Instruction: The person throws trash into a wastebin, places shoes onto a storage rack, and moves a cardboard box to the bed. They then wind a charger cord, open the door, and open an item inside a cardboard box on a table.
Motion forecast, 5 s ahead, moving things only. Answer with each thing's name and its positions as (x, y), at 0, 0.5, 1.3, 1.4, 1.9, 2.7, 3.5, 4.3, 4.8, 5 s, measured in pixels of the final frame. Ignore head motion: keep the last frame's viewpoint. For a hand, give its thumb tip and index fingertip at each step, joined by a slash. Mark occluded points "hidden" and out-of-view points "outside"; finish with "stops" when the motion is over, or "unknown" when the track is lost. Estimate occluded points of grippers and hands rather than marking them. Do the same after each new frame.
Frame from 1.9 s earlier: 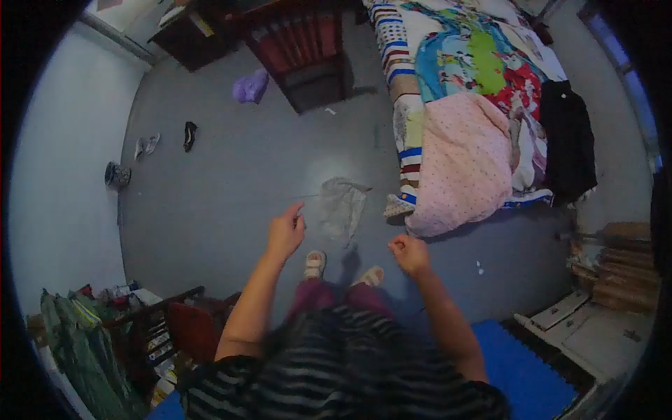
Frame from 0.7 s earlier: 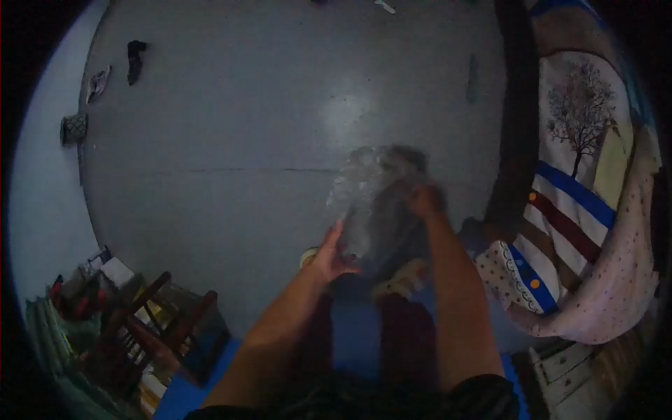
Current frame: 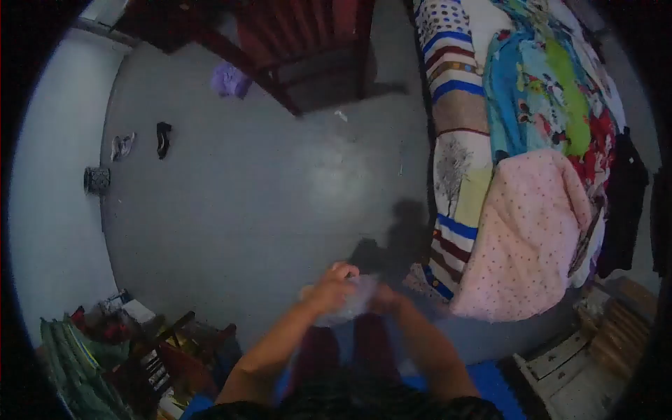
clear plastic bag: (355, 295) (363, 190) (344, 140) (345, 134) (344, 137) (354, 136) (74, 196) (60, 192) (61, 214) (60, 210)
translucent blue-gray ruler: (400, 159) (400, 159) hidden hidden hidden (380, 120) (76, 186) (53, 187) (61, 188) (61, 188)
left hand: (342, 292)/(351, 292) (352, 194)/(361, 188) (345, 131)/(342, 126) (349, 120)/(350, 111) (346, 122)/(341, 121) (365, 152)/(359, 116) (64, 191)/(69, 191) (55, 192)/(58, 193) (57, 215)/(59, 217) (56, 211)/(57, 212)
right hand: (358, 290)/(348, 283) (373, 184)/(374, 171) (400, 163)/(409, 159) (405, 157)/(412, 153) (395, 175)/(400, 169) (359, 137)/(356, 131) (72, 192)/(76, 199) (53, 193)/(55, 191) (61, 193)/(63, 196) (60, 192)/(63, 195)

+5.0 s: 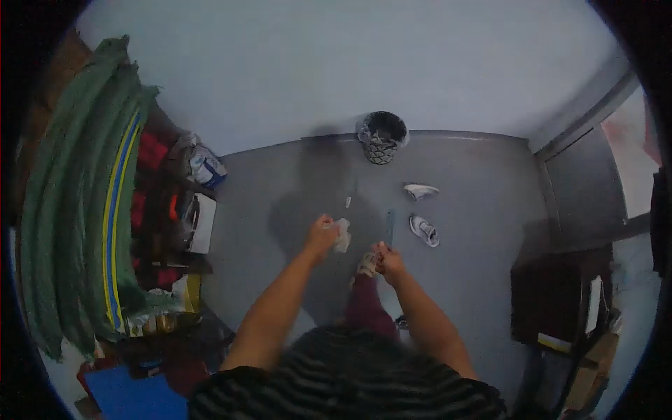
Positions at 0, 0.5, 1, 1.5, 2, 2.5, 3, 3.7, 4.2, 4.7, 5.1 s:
clear plastic bag: (341, 235) (338, 193) (329, 209) (342, 221) (352, 212) (349, 212) (386, 172) (386, 138) stops
translucent blue-gray ruler: (390, 230) (368, 181) (350, 192) (352, 196) (356, 196) (357, 191) (388, 161) (391, 136) (387, 171) (385, 176) (394, 190)
white and lavender sneaker: (421, 191) (421, 191) (421, 191) (421, 191) (421, 191) (421, 191) (421, 191) (421, 191) (421, 191) (420, 188) (407, 186)
left hand: (338, 229)/(336, 223) (337, 155)/(338, 159) (336, 180)/(332, 181) (346, 201)/(348, 199) (351, 197)/(353, 194) (352, 192)/(353, 190) (375, 148)/(376, 148) (384, 140)/(388, 138) (382, 177)/(383, 175) (380, 181)/(382, 182) (388, 193)/(393, 188)
right hand: (381, 242)/(374, 249) (363, 191)/(361, 197) (343, 198)/(344, 201) (348, 203)/(351, 205) (347, 205)/(352, 207) (351, 200)/(354, 202) (378, 159)/(381, 160) (381, 142)/(382, 140) (396, 191)/(398, 192) (417, 189)/(419, 190) (401, 196)/(403, 194)

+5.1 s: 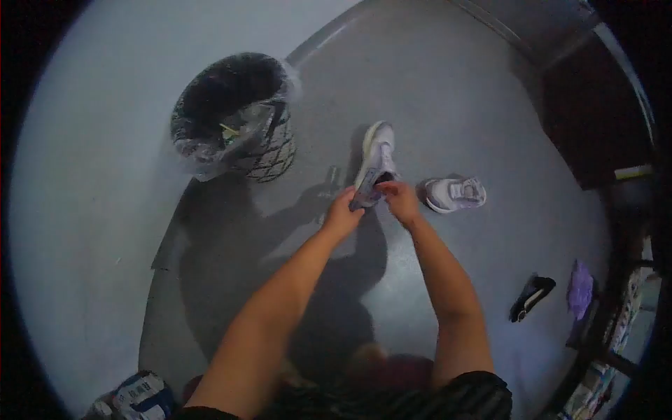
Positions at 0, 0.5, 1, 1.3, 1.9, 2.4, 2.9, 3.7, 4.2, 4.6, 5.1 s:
translucent blue-gray ruler: (363, 192) (368, 191) (304, 180) (308, 198) (318, 197) (316, 204) (317, 221) (225, 157) (160, 3) hidden hidden
white and lavender sneaker: (376, 160) (366, 157) (366, 157) (366, 157) (356, 163) (355, 181) (357, 198) (312, 177) (343, 89) hidden hidden
white and lavender sneaker: (455, 194) (435, 194) (332, 153) (320, 166) (322, 165) (324, 173) (329, 184) (312, 152) (358, 50) (569, 4) hidden
left hand: (360, 208)/(359, 190) (354, 203)/(359, 188) (310, 173)/(305, 171) (305, 200)/(302, 192) (314, 207)/(313, 193) (314, 215)/(315, 206) (315, 222)/(317, 213) (247, 180)/(259, 170) (225, 49)/(240, 51) unknown
right hand: (389, 188)/(385, 181) (447, 200)/(458, 197) (343, 160)/(345, 160) (336, 187)/(339, 178) (340, 214)/(333, 185) (333, 217)/(337, 199) (328, 231)/(334, 221) (266, 208)/(278, 202) (209, 109)/(247, 90) unknown

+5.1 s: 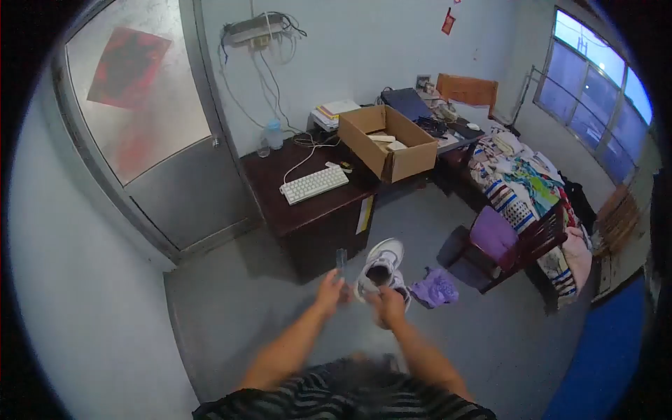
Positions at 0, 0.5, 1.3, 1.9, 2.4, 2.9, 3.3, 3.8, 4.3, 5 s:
translucent blue-gray ruler: (341, 266) (335, 198) (332, 186) hidden hidden hidden hidden hidden hidden hidden
white and lavender sneaker: (398, 290) (384, 236) (400, 242) (494, 319) (562, 318) (590, 326) (613, 342) (628, 350) hidden hidden
white and lavender sneaker: (380, 267) (370, 219) (399, 219) (495, 294) (553, 295) (581, 310) (605, 329) (628, 338) hidden hidden
left hand: (342, 278)/(342, 272) (332, 218)/(329, 206) (373, 242)/(394, 229) (470, 310)/(481, 306) (531, 312)/(557, 312) (567, 326)/(578, 331) (594, 346)/(600, 345) (617, 350)/(621, 352) unknown
right hand: (371, 297)/(378, 292) (361, 242)/(368, 242) (380, 242)/(386, 242) (456, 322)/(488, 307) (531, 324)/(548, 314) (571, 331)/(576, 327) (596, 350)/(602, 345) (612, 357)/(617, 357) unknown

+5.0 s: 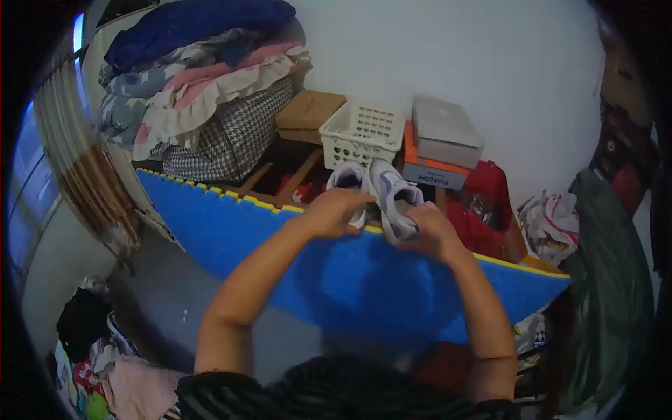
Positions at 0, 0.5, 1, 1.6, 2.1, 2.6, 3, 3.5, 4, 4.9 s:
white and lavender sneaker: (395, 197) (313, 168) (279, 166) (287, 164) (286, 161) (286, 161) (282, 155) (316, 154) stops
white and lavender sneaker: (348, 189) (291, 186) (263, 193) (272, 200) (271, 211) (267, 204) (262, 197) (303, 170) stops
left hand: (355, 229)/(373, 197) (275, 194)/(283, 183) (250, 189)/(252, 185) (277, 181)/(277, 180) (301, 181)/(299, 172) (299, 184)/(293, 166) (282, 183)/(280, 166) (202, 302)/(192, 286) outside unknown
right hand: (406, 247)/(408, 221) (329, 197)/(328, 182) (288, 196)/(284, 181) (305, 182)/(301, 174) (308, 178)/(303, 169) (309, 172)/(303, 168) (295, 166)/(289, 160) (211, 282)/(212, 276) outside unknown

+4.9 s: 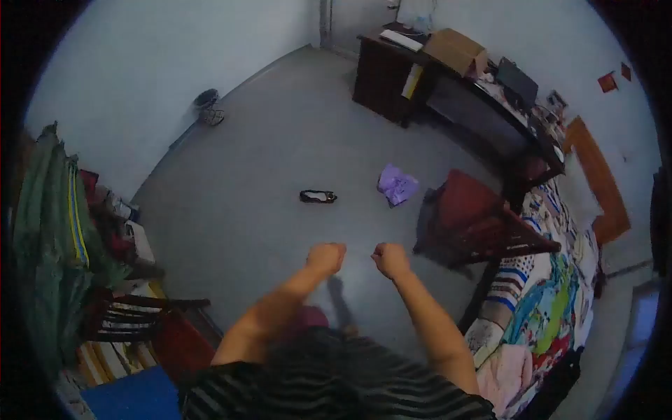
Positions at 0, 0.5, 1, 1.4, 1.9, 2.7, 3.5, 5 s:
black flat shoe with buckle: (318, 196) (318, 196) (318, 196) (320, 191) (363, 165) (410, 322) hidden hidden
left hand: (338, 255)/(338, 254) (302, 178)/(301, 179) (307, 190)/(308, 188) (310, 191)/(307, 194) (347, 168)/(351, 165) (330, 303)/(349, 308) unknown
right hand: (374, 256)/(378, 254) (327, 185)/(326, 180) (334, 198)/(335, 186) (333, 203)/(335, 193) (345, 173)/(348, 164) (325, 317)/(346, 323) unknown

